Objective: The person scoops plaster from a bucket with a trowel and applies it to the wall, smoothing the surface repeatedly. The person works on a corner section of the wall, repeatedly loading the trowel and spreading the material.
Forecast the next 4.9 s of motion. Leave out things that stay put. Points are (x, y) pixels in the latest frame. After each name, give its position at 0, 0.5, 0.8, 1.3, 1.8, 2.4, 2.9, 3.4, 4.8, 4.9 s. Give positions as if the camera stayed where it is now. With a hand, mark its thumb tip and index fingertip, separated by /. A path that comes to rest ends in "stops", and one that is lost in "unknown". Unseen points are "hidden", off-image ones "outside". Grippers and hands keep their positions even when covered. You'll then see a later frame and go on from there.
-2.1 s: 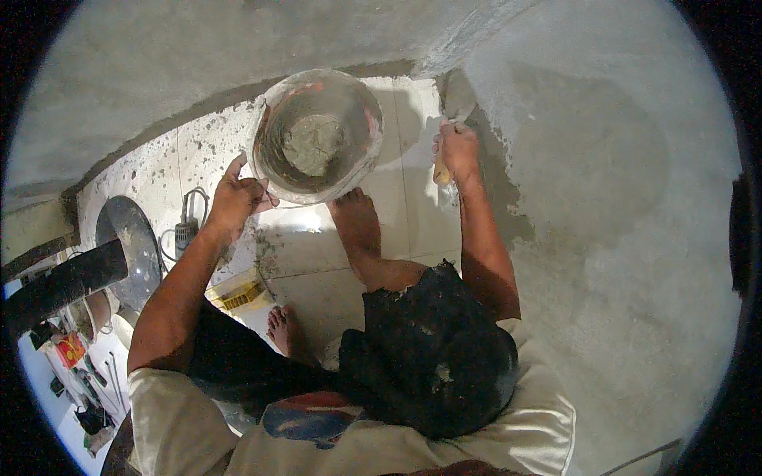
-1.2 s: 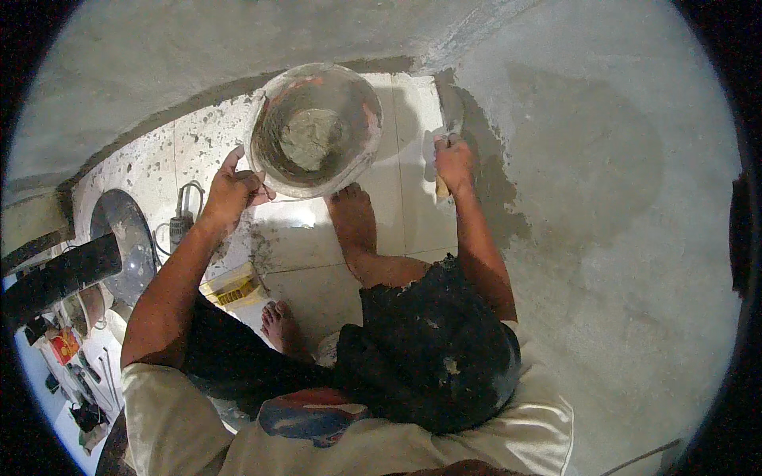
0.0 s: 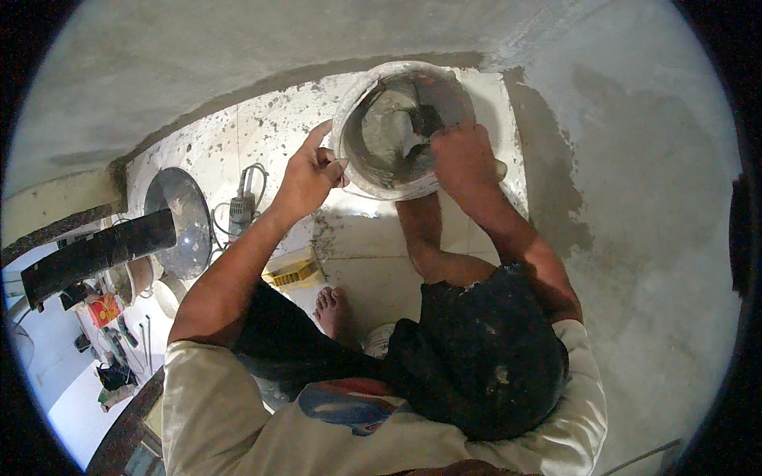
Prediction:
plaster-coated bucket: (400, 130) (410, 134) (406, 132) (383, 122) (385, 122) (385, 121) (384, 121) (389, 120) (376, 122) (386, 121)
wooden-handled trowel: (419, 143) (419, 147) (409, 148) (508, 135) (524, 158) (531, 120) (525, 132) (520, 117) (519, 123) (541, 136)
left hand: (343, 164)/(331, 126) (350, 169)/(343, 129) (346, 169)/(337, 129) (328, 158)/(313, 135) (332, 158)/(318, 134) (329, 161)/(320, 136) (326, 161)/(317, 136) (330, 161)/(315, 135) (322, 165)/(303, 140) (330, 160)/(312, 133)
right hand: (443, 153)/(445, 149) (446, 157)/(447, 152) (432, 170)/(433, 157) (491, 152)/(498, 153) (509, 169)/(516, 176) (517, 127)/(518, 137) (510, 143)/(511, 148) (504, 123)/(508, 132) (508, 133)/(508, 140) (524, 144)/(523, 152)

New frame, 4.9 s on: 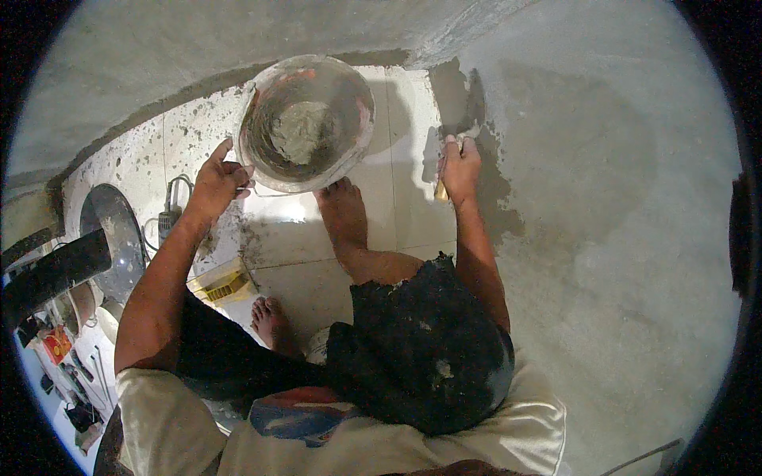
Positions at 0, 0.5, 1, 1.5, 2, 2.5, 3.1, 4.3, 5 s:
plaster-coated bucket: (305, 124) (304, 123) (304, 123) (311, 122) (304, 124) (306, 123) (311, 122) (298, 127) (328, 142)
wooden-handled trowel: (464, 129) (471, 142) (459, 172) (457, 158) (443, 121) (437, 112) (456, 127) (467, 173) (346, 142)
left hand: (250, 167)/(233, 142) (250, 168)/(232, 143) (250, 167)/(231, 144) (253, 167)/(239, 141) (249, 170)/(231, 145) (250, 167)/(235, 142) (250, 166)/(230, 142) (244, 172)/(229, 147) (275, 184)/(268, 151)
right hand: (447, 137)/(446, 145) (457, 152)/(452, 158) (448, 179)/(446, 187) (448, 165)/(448, 170) (432, 129)/(432, 139) (418, 121)/(425, 129) (431, 137)/(438, 138) (450, 180)/(454, 186) (371, 159)/(374, 156)

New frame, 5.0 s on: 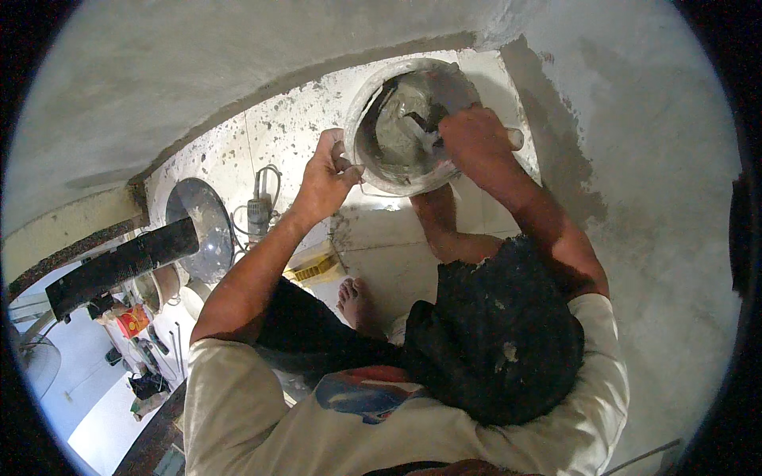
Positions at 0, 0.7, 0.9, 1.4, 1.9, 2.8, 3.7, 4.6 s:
plaster-coated bucket: (411, 126) (419, 133) (403, 123) (363, 134) stops
wooden-handled trowel: (429, 126) (420, 145) (419, 137) (478, 93) (445, 53) (474, 70) (462, 61) (463, 59)
left hand: (361, 168)/(353, 137) (368, 178)/(362, 145) (358, 173)/(346, 145) (298, 210)/(290, 188) (208, 269)/(206, 258) (211, 257)/(206, 245) stops
right hand: (454, 142)/(457, 139) (442, 163)/(446, 153) (440, 162)/(449, 151) (462, 110)/(460, 115) (427, 47)/(427, 49) (461, 70)/(458, 73) (444, 64)/(445, 68) (446, 60)/(445, 64)

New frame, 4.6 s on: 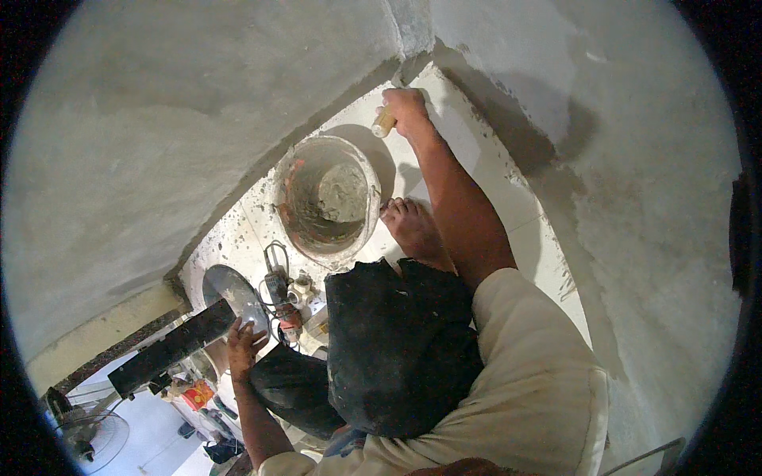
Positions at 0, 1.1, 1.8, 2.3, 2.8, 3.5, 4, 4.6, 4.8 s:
plaster-coated bucket: (327, 199) (327, 199) (327, 199) (327, 199) (327, 199) (327, 199) (327, 199) (349, 193) (356, 198)
wooden-handled trowel: (396, 86) (392, 93) (385, 85) (386, 87) (388, 84) (396, 83) (378, 89) (377, 184) (381, 197)
left hand: (246, 328)/(240, 318) (249, 327)/(241, 319) (249, 326)/(241, 317) (249, 327)/(242, 318) (260, 320)/(250, 303) (285, 253)/(275, 248) (280, 248)/(279, 241) (325, 247)/(299, 219) (335, 250)/(308, 215)
right hand: (380, 94)/(383, 98) (378, 103)/(382, 105) (368, 91)/(373, 91) (369, 94)/(373, 97) (372, 93)/(374, 96) (380, 90)/(380, 92) (366, 101)/(370, 103) (416, 177)/(416, 170) (401, 183)/(406, 182)

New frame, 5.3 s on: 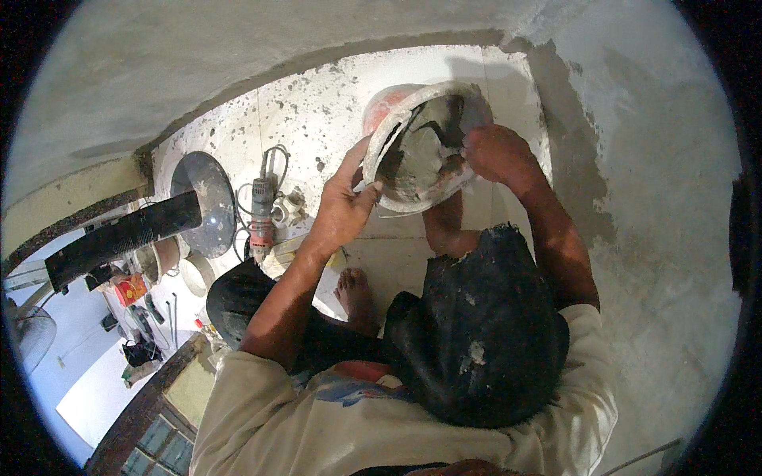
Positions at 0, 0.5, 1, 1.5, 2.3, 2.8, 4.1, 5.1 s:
plaster-coated bucket: (425, 145) (419, 139) (411, 129) (382, 128) stops
wooden-handled trowel: (443, 151) (432, 157) (450, 146) (517, 109) (532, 89) (532, 83) (547, 72) (532, 74)
left hand: (379, 188)/(373, 137) (373, 184)/(364, 133) (370, 179)/(348, 134) (338, 176)/(326, 148) (341, 172)/(329, 146) stops
right hand: (472, 152)/(478, 153) (464, 167)/(469, 170) (477, 159)/(483, 159) (507, 134)/(509, 133) (523, 98)/(523, 106) (522, 98)/(524, 107) (548, 102)/(558, 94) (526, 83)/(533, 96)

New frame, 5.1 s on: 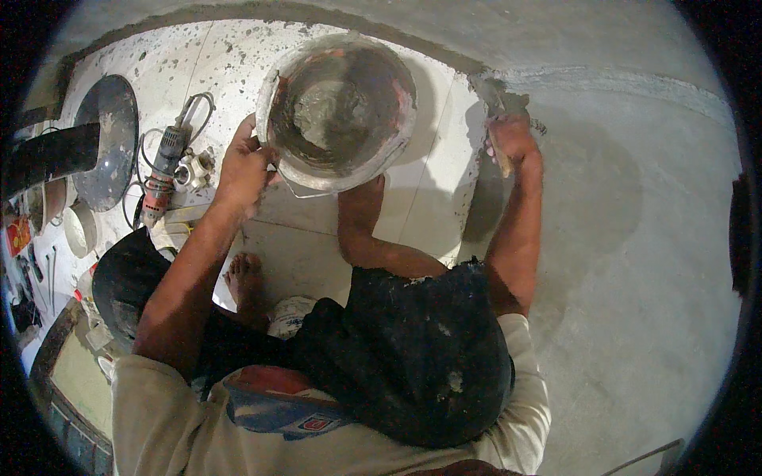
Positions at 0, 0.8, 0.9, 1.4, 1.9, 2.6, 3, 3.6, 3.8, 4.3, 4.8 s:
plaster-coated bucket: (337, 112) (340, 110) (345, 110) (335, 111) (285, 105) (281, 102) (277, 102) (299, 107) (335, 112) (351, 127) (353, 129)
wooden-handled trowel: (497, 114) (483, 124) (482, 123) (478, 126) (442, 92) (455, 77) (454, 84) (444, 101) (425, 135) (351, 128) (352, 133)
left hand: (276, 145)/(274, 116) (277, 144)/(270, 111) (277, 145)/(269, 114) (263, 144)/(262, 113) (224, 149)/(224, 126) (219, 150)/(224, 124) (212, 119)/(227, 107) (228, 76)/(260, 77) (276, 68)/(295, 65) (298, 76)/(318, 70) (302, 85)/(317, 77)
right hand: (487, 120)/(488, 133) (473, 132)/(467, 138) (473, 129)/(468, 136) (464, 136)/(457, 138) (436, 96)/(429, 95) (454, 71)/(446, 70) (451, 82)/(445, 82) (436, 127)/(424, 130) (424, 184)/(435, 163) (363, 145)/(367, 138) (363, 168)/(365, 162)

